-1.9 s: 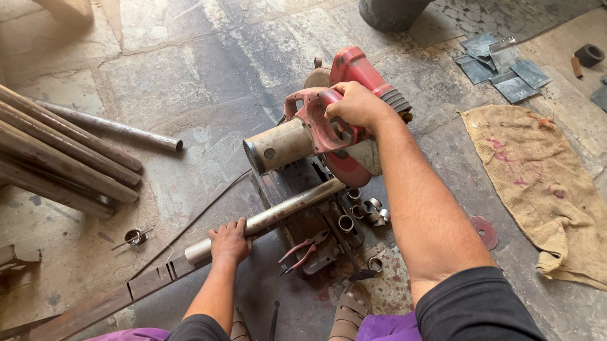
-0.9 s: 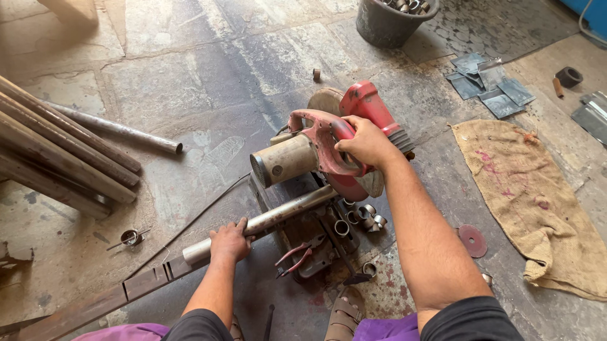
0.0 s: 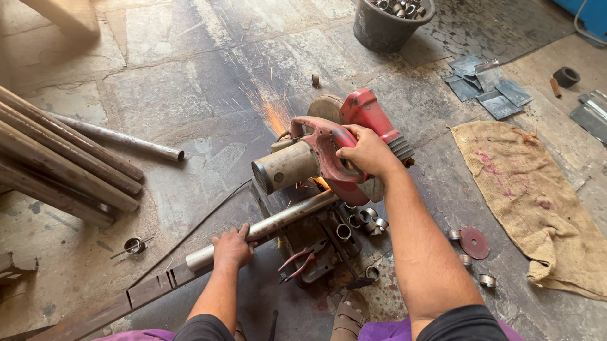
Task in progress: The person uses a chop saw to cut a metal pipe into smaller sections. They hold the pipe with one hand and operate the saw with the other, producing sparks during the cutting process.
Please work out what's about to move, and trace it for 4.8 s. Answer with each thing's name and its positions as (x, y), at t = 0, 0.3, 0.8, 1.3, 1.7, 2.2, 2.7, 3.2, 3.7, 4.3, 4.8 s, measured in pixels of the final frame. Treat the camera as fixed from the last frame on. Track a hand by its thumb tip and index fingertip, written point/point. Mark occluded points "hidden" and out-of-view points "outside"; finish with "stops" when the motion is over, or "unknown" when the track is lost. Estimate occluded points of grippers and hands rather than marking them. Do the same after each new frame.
red chop saw: (330, 154) (330, 155) (330, 156) (330, 157) (331, 158) (331, 159) (331, 160) (331, 163) (331, 165) stops
right hand: (339, 154)/(337, 130) (341, 155)/(338, 132) (341, 156)/(338, 132) (341, 157)/(340, 133) (342, 159)/(340, 135) (342, 162)/(340, 139) (343, 166)/(342, 141) (344, 171)/(345, 145) (345, 175)/(347, 147) (347, 181)/(349, 153) (348, 184)/(351, 157)

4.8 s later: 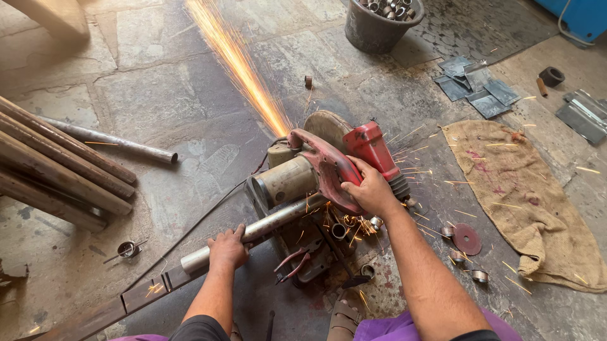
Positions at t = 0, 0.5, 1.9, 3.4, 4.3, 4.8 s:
silver metal pipe: (256, 230) (255, 230) (254, 229) (256, 232) (261, 239) (314, 250)
red chop saw: (327, 171) (327, 173) (329, 175) (324, 155) stops
left hand: (247, 247)/(242, 225) (248, 246)/(242, 225) (245, 247)/(242, 223) (242, 251)/(238, 230) (236, 254)/(243, 233) (303, 261)/(300, 243)
right hand: (343, 186)/(345, 159) (342, 188)/(345, 161) (345, 194)/(348, 165) (326, 146)/(321, 128) (323, 142)/(316, 125) (324, 141)/(316, 126)

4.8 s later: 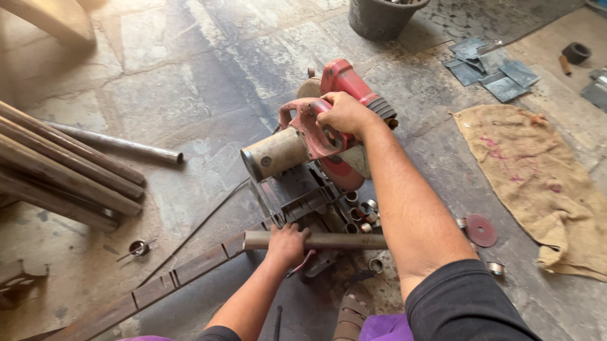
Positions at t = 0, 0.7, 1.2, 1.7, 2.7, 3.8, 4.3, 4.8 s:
silver metal pipe: (321, 241) (274, 229) (292, 222) (297, 230) (267, 226) (271, 222) stops
left hand: (309, 253)/(306, 234) (248, 233)/(262, 222) (267, 228)/(278, 214) (274, 232)/(288, 222) (251, 247)/(243, 228) (260, 243)/(250, 222) (253, 240)/(242, 227) (255, 238)/(243, 226)
right hand: (321, 123)/(314, 110) (321, 124)/(314, 109) (321, 124)/(313, 107) (320, 124)/(313, 107) (323, 126)/(314, 109) (322, 127)/(314, 109) (325, 129)/(318, 109) (329, 139)/(326, 118)

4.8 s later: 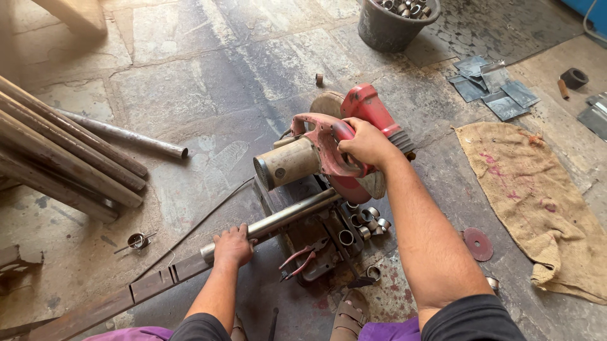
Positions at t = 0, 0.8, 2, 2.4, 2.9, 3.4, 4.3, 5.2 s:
red chop saw: (332, 152) (333, 154) (334, 155) (333, 155) (333, 156) (334, 158) (334, 160) (335, 164)
right hand: (341, 149)/(338, 126) (341, 152)/(338, 130) (341, 153)/(340, 130) (342, 154)/(340, 130) (342, 155)/(341, 132) (344, 158)/(341, 135) (345, 165)/(345, 140) (344, 175)/(348, 148)

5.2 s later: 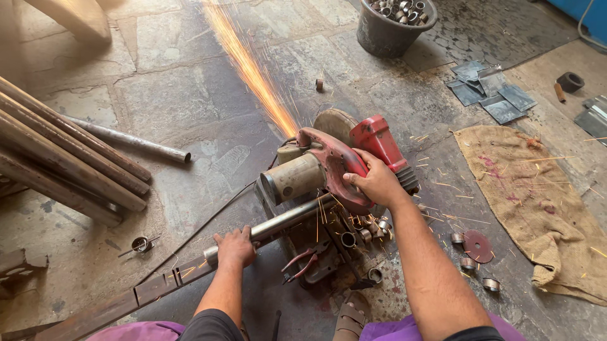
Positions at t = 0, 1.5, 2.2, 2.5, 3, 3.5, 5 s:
red chop saw: (335, 168) (335, 173) (335, 175) (335, 176) (336, 176) (336, 176) (332, 151)
right hand: (344, 178)/(348, 152) (350, 191)/(353, 162) (350, 195)/(354, 165) (351, 196)/(354, 166) (353, 197)/(355, 166) (354, 197)/(356, 167) (334, 140)/(326, 122)

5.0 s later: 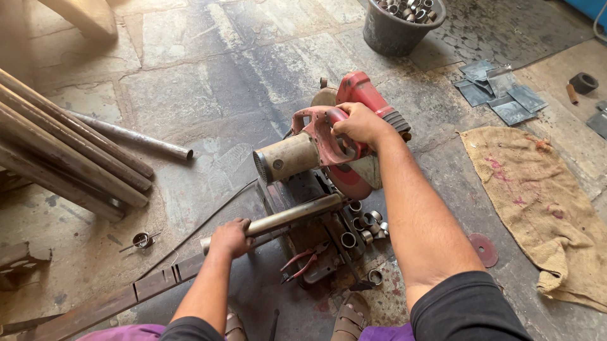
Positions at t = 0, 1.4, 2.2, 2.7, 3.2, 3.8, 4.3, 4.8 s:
right hand: (335, 133)/(327, 115) (335, 136)/(328, 115) (341, 148)/(337, 122) (342, 153)/(339, 125) (342, 153)/(339, 127) stops

